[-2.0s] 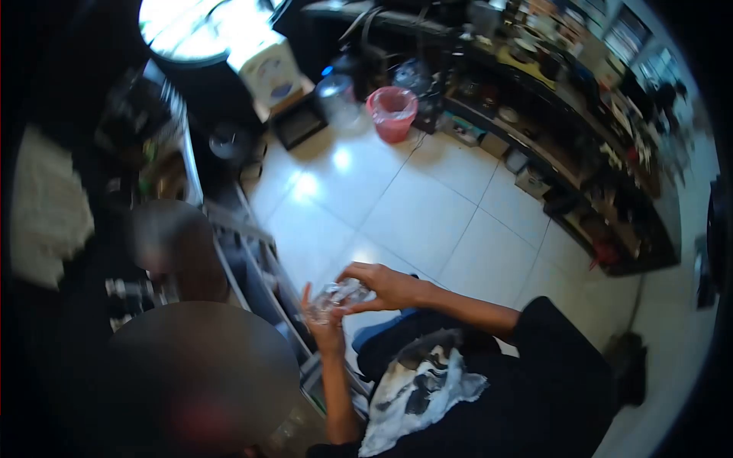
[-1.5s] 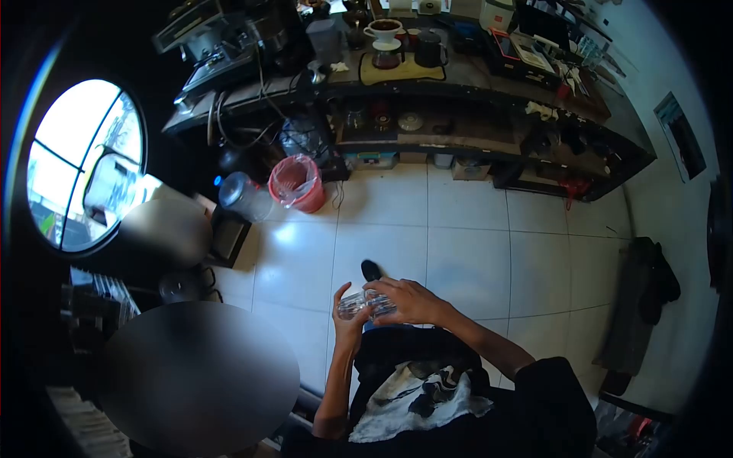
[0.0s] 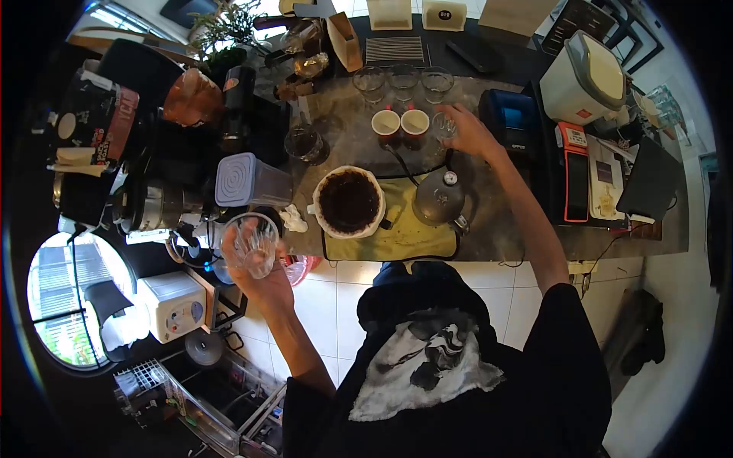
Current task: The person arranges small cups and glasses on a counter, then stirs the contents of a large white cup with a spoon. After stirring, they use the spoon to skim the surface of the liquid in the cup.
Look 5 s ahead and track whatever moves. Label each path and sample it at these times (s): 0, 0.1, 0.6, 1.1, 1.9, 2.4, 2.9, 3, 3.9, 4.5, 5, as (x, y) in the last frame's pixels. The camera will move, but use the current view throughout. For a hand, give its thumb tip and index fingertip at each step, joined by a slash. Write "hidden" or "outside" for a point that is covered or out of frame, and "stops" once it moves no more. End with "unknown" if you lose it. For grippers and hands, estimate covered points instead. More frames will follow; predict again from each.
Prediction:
small clear glass: (252, 245) (242, 228) (225, 205) (243, 194) (246, 182) (245, 182) (287, 136) (307, 126) (368, 128) (370, 132) (384, 132)
small clear glass: (444, 127) (446, 130) (445, 134) (443, 139) hidden hidden hidden hidden (432, 135) (425, 134) (418, 135)
small red cup with white inside: (415, 126) (415, 126) (416, 125) (418, 112) (417, 104) stops
small red cup with white inside: (386, 126) (386, 126) (386, 126) (386, 126) (382, 123) (384, 112) (386, 106) stops
left hand: (234, 264)/(231, 225) (214, 245)/(230, 206) (202, 232)/(211, 183) (224, 219)/(235, 180) (234, 206)/(244, 168) (232, 201)/(239, 170) (296, 152)/(284, 128) (316, 145)/(303, 125) (364, 149)/(370, 116) (365, 150)/(371, 115) (380, 150)/(385, 115)
right hand: (444, 144)/(438, 109) (443, 146)/(439, 112) (418, 141)/(410, 106) (419, 127)/(416, 103) (385, 138)/(379, 112) (392, 125)/(380, 106) (394, 123)/(392, 106) (394, 124)/(393, 108) (431, 153)/(426, 120) (432, 155)/(421, 114) (426, 155)/(416, 116)

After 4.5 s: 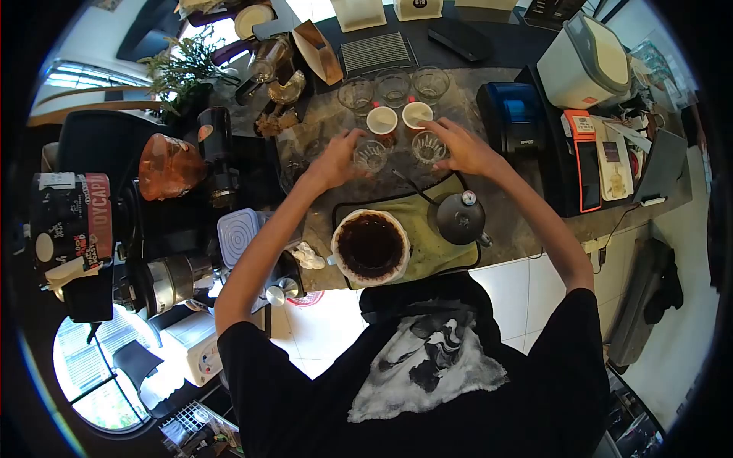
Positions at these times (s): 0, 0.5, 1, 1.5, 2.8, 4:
small clear glass: (369, 156) (385, 155) stops
small clear glass: (428, 147) (421, 149) (422, 149) (406, 169) stops
metal spoon: hidden hidden hidden hidden (275, 165) (375, 247)
large white dripper cup with coffee filter: (370, 247) (370, 247) (370, 247) (370, 247) (358, 231) (356, 229)
left hand: (365, 174)/(365, 133) (383, 172)/(381, 132) (368, 154)/(362, 125) (297, 242)/(289, 222) (317, 251)/(321, 239) (319, 243)/(327, 243)
right hand: (439, 166)/(419, 124) (433, 168)/(415, 127) (438, 168)/(421, 128) (341, 160)/(335, 138) (281, 163)/(291, 156) (401, 231)/(415, 226)

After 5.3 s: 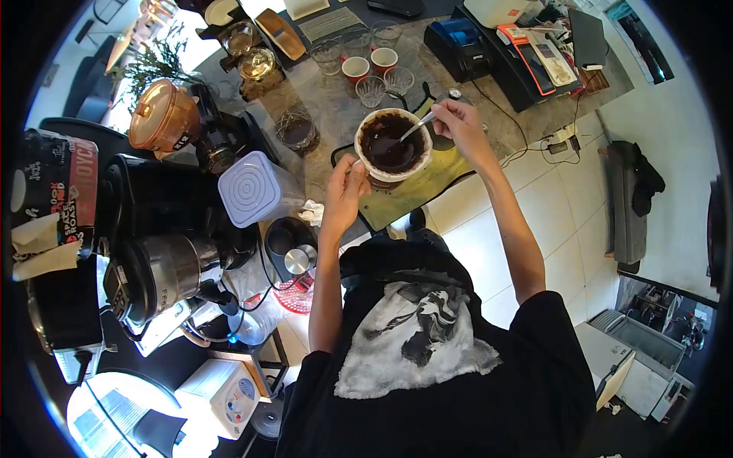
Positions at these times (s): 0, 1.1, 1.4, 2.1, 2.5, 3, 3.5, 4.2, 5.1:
metal spoon: (415, 128) (429, 139) (428, 143) (418, 145) (427, 137) (427, 141) (418, 144) (411, 168) (421, 138)
large white dripper cup with coffee filter: (393, 144) (411, 151) (407, 155) (404, 154) (407, 151) (409, 157) (406, 158) (400, 161) (400, 160)
left hand: (361, 162)/(369, 172) (376, 164)/(387, 173) (374, 165)/(384, 175) (368, 160)/(378, 173) (367, 152)/(374, 166) (370, 155)/(378, 169) (366, 156)/(373, 170) stops
right hand: (434, 105)/(434, 121) (452, 126)/(453, 127) (437, 138)/(439, 135) (447, 126)/(444, 139) (456, 124)/(454, 126) (440, 126)/(440, 133) (451, 120)/(452, 134) (422, 165)/(425, 161) (442, 136)/(445, 131)

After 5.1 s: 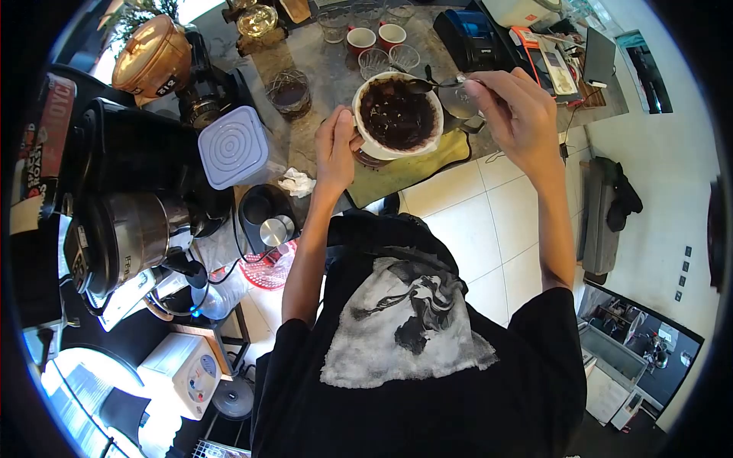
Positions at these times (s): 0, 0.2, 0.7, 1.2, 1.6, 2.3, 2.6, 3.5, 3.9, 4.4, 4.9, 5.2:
metal spoon: (435, 86) (431, 91) (426, 109) (417, 108) (425, 96) (413, 107) (415, 104) (413, 103) (402, 111) (415, 101) (412, 109) (408, 109)
large white dripper cup with coffee filter: (397, 114) (400, 115) (400, 117) (398, 118) (394, 117) (386, 117) (385, 117) (383, 119) stops
left hand: (346, 109)/(364, 122) (347, 111)/(361, 126) (346, 114)/(366, 122) (349, 112)/(361, 129) (344, 111)/(355, 130) (340, 114)/(351, 131) (342, 117)/(353, 128) (379, 157)/(341, 116) (394, 150)/(368, 113) (389, 156)/(362, 127) (384, 172)/(357, 133) (384, 170)/(361, 136)
right hand: (469, 90)/(475, 83) (455, 90)/(464, 85) (448, 95)/(448, 109) (465, 88)/(460, 104) (474, 78)/(471, 94) (441, 93)/(445, 101) (448, 90)/(449, 97) (443, 90)/(443, 103) (442, 94)/(437, 110) (452, 91)/(449, 100) (431, 98)/(433, 108) (437, 93)/(437, 108)

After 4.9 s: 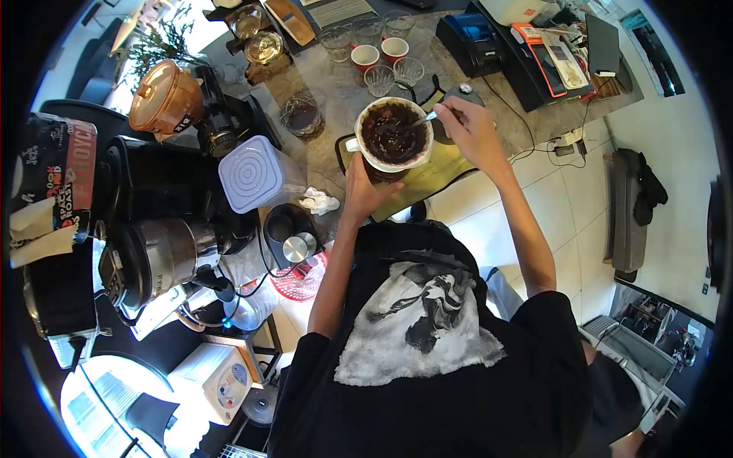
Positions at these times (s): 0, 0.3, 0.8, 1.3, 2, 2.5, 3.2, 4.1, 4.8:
metal spoon: (420, 121) (417, 122) (421, 112) (406, 112) (406, 115) (405, 118) (417, 111) (431, 116) (419, 108)
left hand: (401, 184)/(371, 147) (402, 182)/(377, 150) (403, 187)/(375, 150) (358, 167)/(343, 129) (350, 135)/(362, 146) (353, 137)/(359, 154) (354, 137)/(359, 154) (351, 136)/(359, 152) (349, 134)/(358, 153)
right hand: (437, 109)/(441, 118) (443, 102)/(445, 118) (450, 96)/(455, 106) (411, 110)/(419, 106) (405, 118)/(415, 114) (409, 120)/(416, 113) (430, 98)/(437, 101) (472, 106)/(470, 112) (432, 97)/(438, 98)

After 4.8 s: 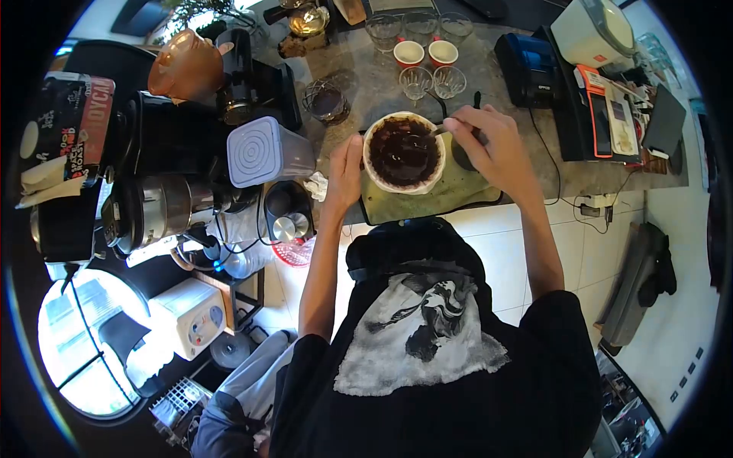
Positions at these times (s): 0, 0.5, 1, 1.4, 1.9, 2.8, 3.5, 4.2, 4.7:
metal spoon: (433, 133) (435, 132) (437, 125) (443, 136) (426, 140) (440, 137) (452, 129) (458, 123) (447, 123)
large white dripper cup with coffee filter: (403, 152) (401, 154) (403, 153) (400, 152) (398, 155) (403, 153) (400, 140) (406, 136) (407, 134)
left hand: (358, 137)/(365, 156) (353, 139)/(365, 157) (354, 137)/(371, 154) (348, 142)/(368, 143) (346, 141)/(368, 137) (353, 141)/(369, 155) (334, 136)/(359, 144) (330, 137)/(349, 129) (328, 135)/(350, 127)
right hand: (450, 125)/(457, 127) (461, 122)/(463, 120) (463, 113)/(466, 108) (457, 123)/(458, 125) (439, 123)/(440, 124) (464, 119)/(466, 122) (496, 105)/(488, 106) (526, 77)/(527, 101) (515, 71)/(520, 95)

